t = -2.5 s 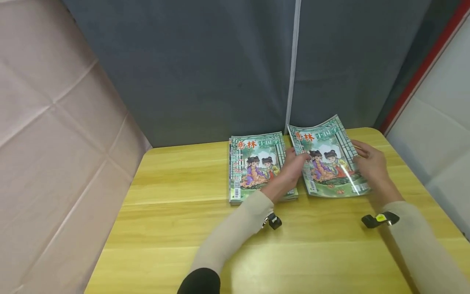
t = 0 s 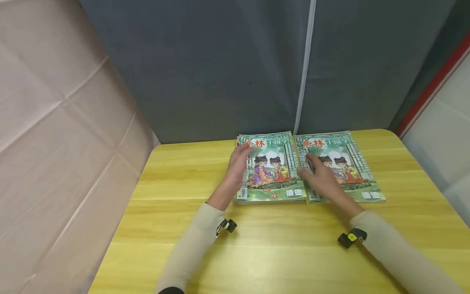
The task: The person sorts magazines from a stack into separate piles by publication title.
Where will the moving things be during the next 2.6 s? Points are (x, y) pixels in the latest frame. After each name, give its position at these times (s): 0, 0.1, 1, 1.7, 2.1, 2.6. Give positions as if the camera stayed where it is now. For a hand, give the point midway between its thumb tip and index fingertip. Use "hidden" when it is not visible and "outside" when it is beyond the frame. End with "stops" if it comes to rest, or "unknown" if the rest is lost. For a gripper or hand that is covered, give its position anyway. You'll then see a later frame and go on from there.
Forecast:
green magazine with two girls on the cover: (269, 166) (269, 166) (270, 166) (269, 166) (270, 166) (279, 165)

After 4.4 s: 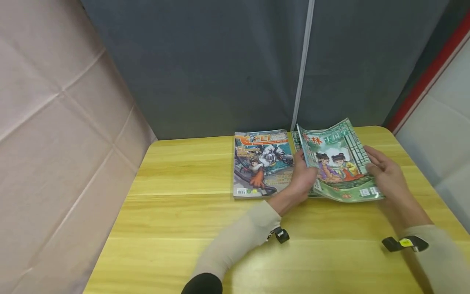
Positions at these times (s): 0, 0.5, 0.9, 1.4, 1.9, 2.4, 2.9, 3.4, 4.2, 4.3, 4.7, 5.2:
left hand: (312, 161) (320, 166) (318, 165) (313, 165) (315, 162) (315, 154) (294, 144) (251, 146) (239, 169) (240, 168) (244, 161) (245, 158)
right hand: (368, 153) (370, 154) (370, 154) (367, 157) (367, 157) (365, 155) (331, 154) (301, 161) (290, 162) (288, 163) (289, 161) (295, 160)

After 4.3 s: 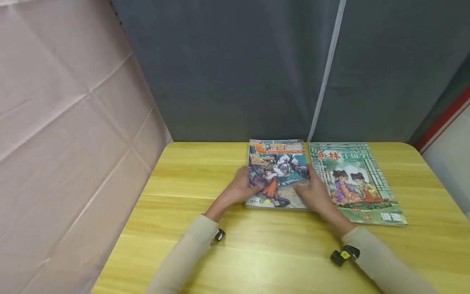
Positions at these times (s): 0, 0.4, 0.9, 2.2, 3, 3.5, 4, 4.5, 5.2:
comic magazine with orange title: (279, 173) (280, 172) (284, 171) (226, 163) (216, 169) stops
left hand: (254, 175) (259, 169) (260, 167) (199, 163) (190, 167) (186, 165) (219, 163) (253, 168) (254, 164)
right hand: (304, 174) (304, 173) (311, 172) (254, 164) (236, 167) (240, 164) (276, 158) (298, 163) (301, 170)

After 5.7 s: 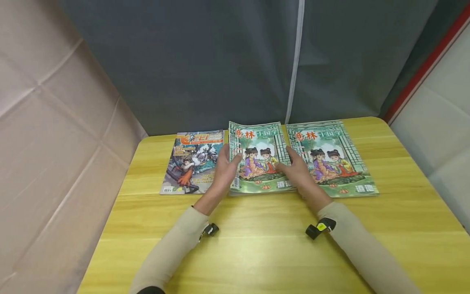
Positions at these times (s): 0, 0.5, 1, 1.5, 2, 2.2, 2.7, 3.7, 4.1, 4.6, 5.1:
green magazine with two girls on the cover: (258, 158) (261, 159) (270, 160) (290, 160) (316, 161) (327, 168) (332, 169) (333, 165) stops
left hand: (232, 148) (232, 154) (239, 155) (257, 156) (285, 155) (296, 160) (305, 159) (310, 157) (311, 158) (305, 150) (260, 147)
right hand: (283, 154) (287, 153) (297, 153) (320, 151) (346, 152) (355, 154) (361, 155) (365, 153) (364, 153) (364, 149) (337, 146)

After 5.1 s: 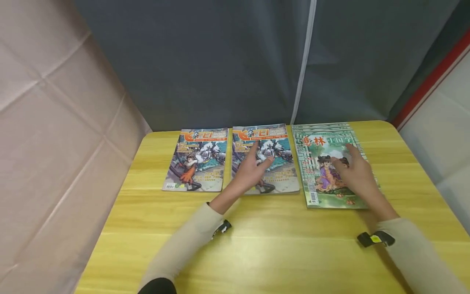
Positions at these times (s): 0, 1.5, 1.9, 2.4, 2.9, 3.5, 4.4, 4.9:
comic magazine with orange title: (263, 158) (263, 158) (262, 158) (267, 158) (266, 156) (245, 153) (193, 168) (191, 171)
left hand: (265, 147) (234, 161) (236, 159) (238, 156) (241, 161) (217, 160) (162, 173) (167, 170)
right hand: (342, 149) (291, 162) (290, 162) (290, 161) (290, 160) (274, 156) (213, 178) (214, 175)

